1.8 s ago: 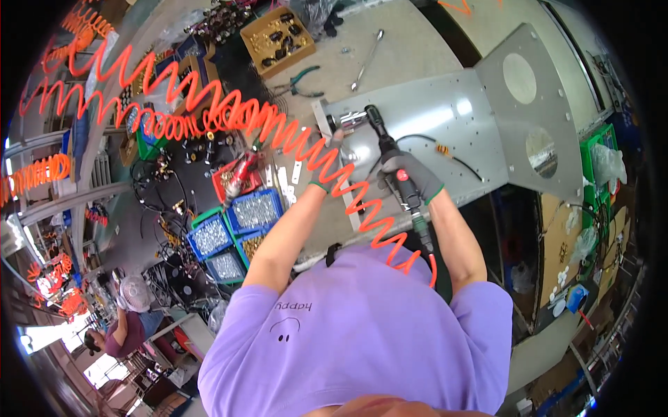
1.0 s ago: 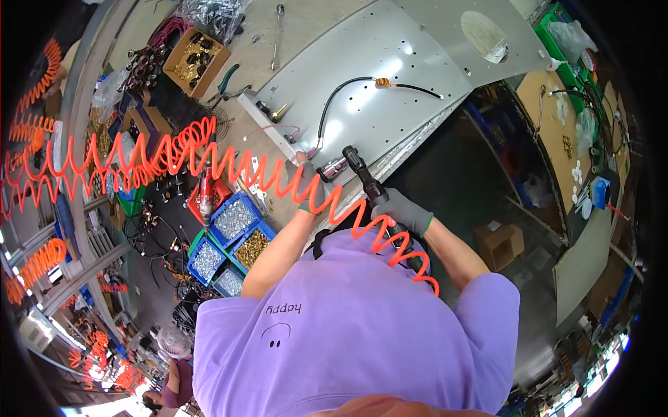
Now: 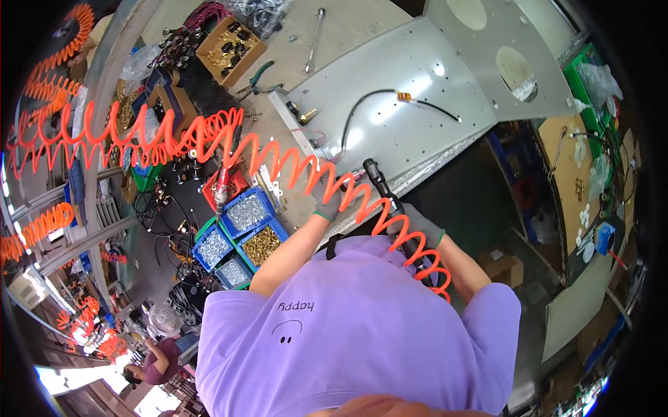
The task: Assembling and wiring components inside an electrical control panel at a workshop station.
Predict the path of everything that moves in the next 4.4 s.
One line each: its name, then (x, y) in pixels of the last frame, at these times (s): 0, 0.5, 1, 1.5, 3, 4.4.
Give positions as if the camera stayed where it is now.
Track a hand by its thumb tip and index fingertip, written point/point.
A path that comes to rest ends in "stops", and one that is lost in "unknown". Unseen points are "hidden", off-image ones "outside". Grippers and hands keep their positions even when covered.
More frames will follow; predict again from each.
black pneumatic ratchet wrench: (398, 214) (355, 83) outside hidden hidden hidden
left hand: (334, 170)/(332, 171) (344, 166)/(336, 162) (341, 164)/(333, 164) (342, 165)/(333, 162) (277, 214)/(273, 212) (345, 143)/(335, 137)
right hand: (388, 221)/(390, 223) (347, 100)/(344, 91) outside outside (558, 188)/(554, 184) (606, 253)/(613, 255)

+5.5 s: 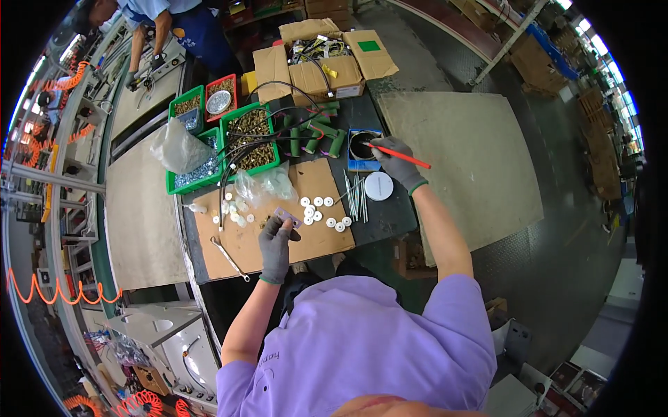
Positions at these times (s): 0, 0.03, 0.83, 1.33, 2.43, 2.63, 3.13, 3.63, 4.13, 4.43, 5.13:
red-handled brush: (397, 154) (394, 155) (407, 190) (404, 197) (405, 195) (402, 193) (403, 193) (406, 154) (384, 156) (379, 156) (412, 203)
small flat metal plate with holes: (287, 218) (286, 218) (323, 199) (334, 200) (327, 199) (325, 200) (329, 201) (299, 209) (280, 216) (281, 210) (299, 201)
left hand: (289, 221)/(293, 223) (288, 222)/(292, 223) (322, 203)/(325, 205) (332, 204)/(334, 209) (324, 201)/(324, 207) (320, 202)/(321, 208) (322, 205)/(321, 212) (294, 209)/(299, 216) (274, 217)/(278, 222) (275, 208)/(277, 214) (293, 199)/(298, 203)
right hand: (376, 149)/(375, 142) (375, 149)/(374, 142) (370, 186)/(371, 183) (364, 194)/(366, 193) (364, 193)/(368, 192) (360, 195)/(366, 193) (364, 193)/(368, 192) (379, 142)/(380, 136) (367, 150)/(366, 146) (366, 146)/(366, 142) (371, 200)/(374, 194)

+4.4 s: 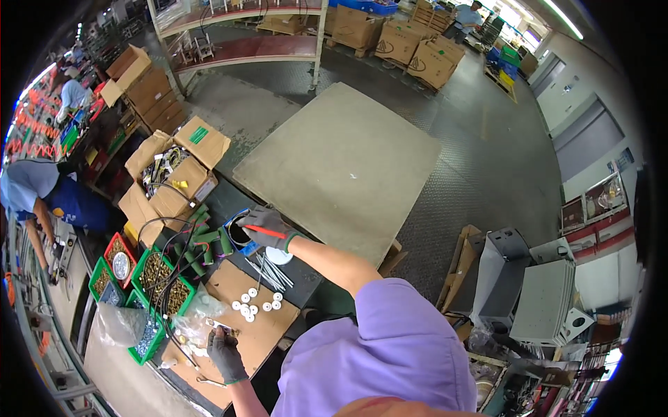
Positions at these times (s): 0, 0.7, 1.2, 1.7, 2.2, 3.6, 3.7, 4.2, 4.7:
red-handled brush: (260, 229) (304, 255) (288, 282) (287, 282) (285, 280) (289, 275) (287, 277) (286, 279) (285, 222)
small flat metal plate with holes: (222, 327) (229, 312) (236, 308) (238, 311) (239, 310) (240, 308) (240, 308) (240, 307) (243, 315)
left hand: (217, 329)/(222, 333) (223, 314)/(229, 313) (233, 313)/(239, 312) (234, 315)/(241, 316) (236, 312)/(243, 313) (235, 313)/(242, 311) (235, 313)/(242, 311) (237, 313)/(242, 310) (237, 320)/(244, 320)
right hand: (245, 229)/(242, 226) (270, 278)/(270, 271) (264, 297)/(262, 295) (264, 303)/(264, 300) (263, 297)/(263, 296) (266, 292)/(265, 291) (265, 292)/(266, 291) (262, 296)/(262, 296) (282, 200)/(275, 187)

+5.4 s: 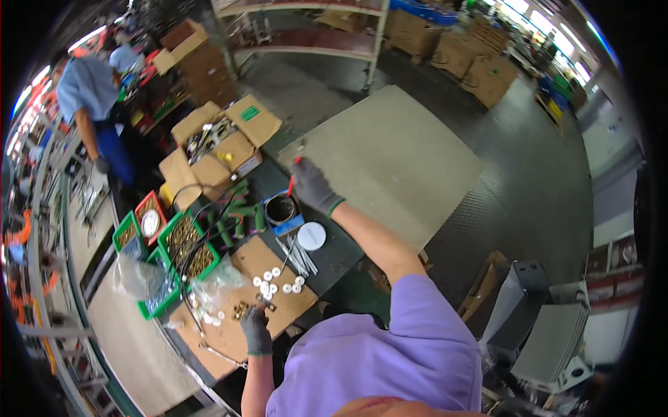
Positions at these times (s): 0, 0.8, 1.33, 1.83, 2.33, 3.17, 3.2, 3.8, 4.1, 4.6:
red-handled brush: (294, 174) (280, 183) stops
small flat metal plate with holes: (267, 303) (261, 342) outside outside outside outside outside outside outside outside
left hand: (260, 308)/(268, 307) (256, 345)/(262, 350) outside outside outside outside outside outside outside outside
right hand: (295, 175)/(290, 165) (286, 246)/(282, 240) outside outside outside outside outside outside outside outside

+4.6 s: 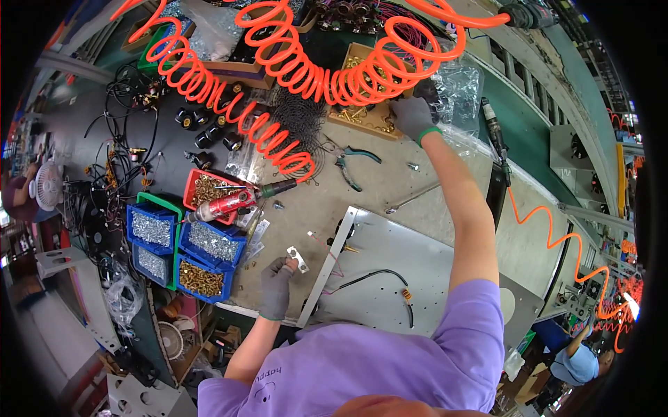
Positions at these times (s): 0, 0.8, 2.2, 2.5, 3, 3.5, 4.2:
round brass fitting: hidden hidden (394, 196) (407, 136) (391, 115) (370, 245) (350, 244)
left hand: (292, 261)/(296, 265) (296, 250)/(298, 255) (339, 243)/(350, 238) (342, 231)/(355, 228) (338, 224)/(352, 222) (350, 236)/(359, 241) (337, 229)/(338, 229)
right hand: (394, 115)/(393, 107) (389, 119)/(391, 114) (398, 192)/(394, 186) (412, 137)/(411, 132) (390, 115)/(391, 112) (376, 243)/(372, 236) (355, 243)/(351, 238)

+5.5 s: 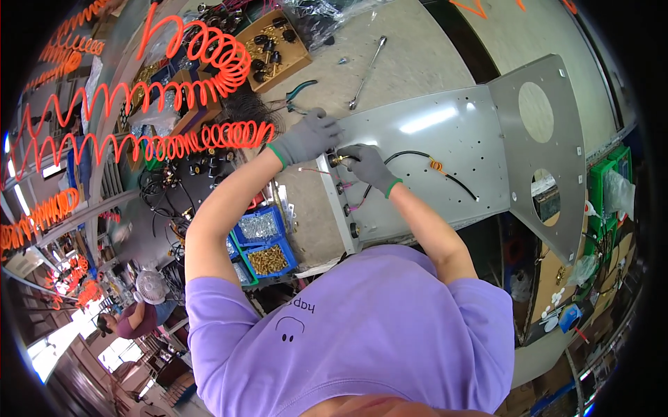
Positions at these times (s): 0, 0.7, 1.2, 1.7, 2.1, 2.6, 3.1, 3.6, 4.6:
round brass fitting: (343, 158) (349, 150) (349, 140) (361, 129) hidden hidden hidden hidden hidden
finned heating element with white wires: hidden hidden hidden hidden (266, 349) (270, 351) (256, 357) (258, 341) (179, 332)
left hand: (327, 149)/(335, 144) (291, 242)/(289, 235) (315, 294)/(311, 291) (278, 321)/(276, 319) (272, 347)/(275, 348) (268, 349)/(272, 349) (261, 354)/(259, 362) (260, 344)/(261, 341) (181, 336)/(180, 325)
right hand: (344, 161)/(341, 154) (348, 145)/(348, 145) (345, 133)/(350, 139) (360, 124)/(363, 130) (388, 98)/(401, 99) (303, 158)/(302, 147) (288, 144)/(292, 129) (291, 135)/(299, 128) (264, 198)/(261, 186)

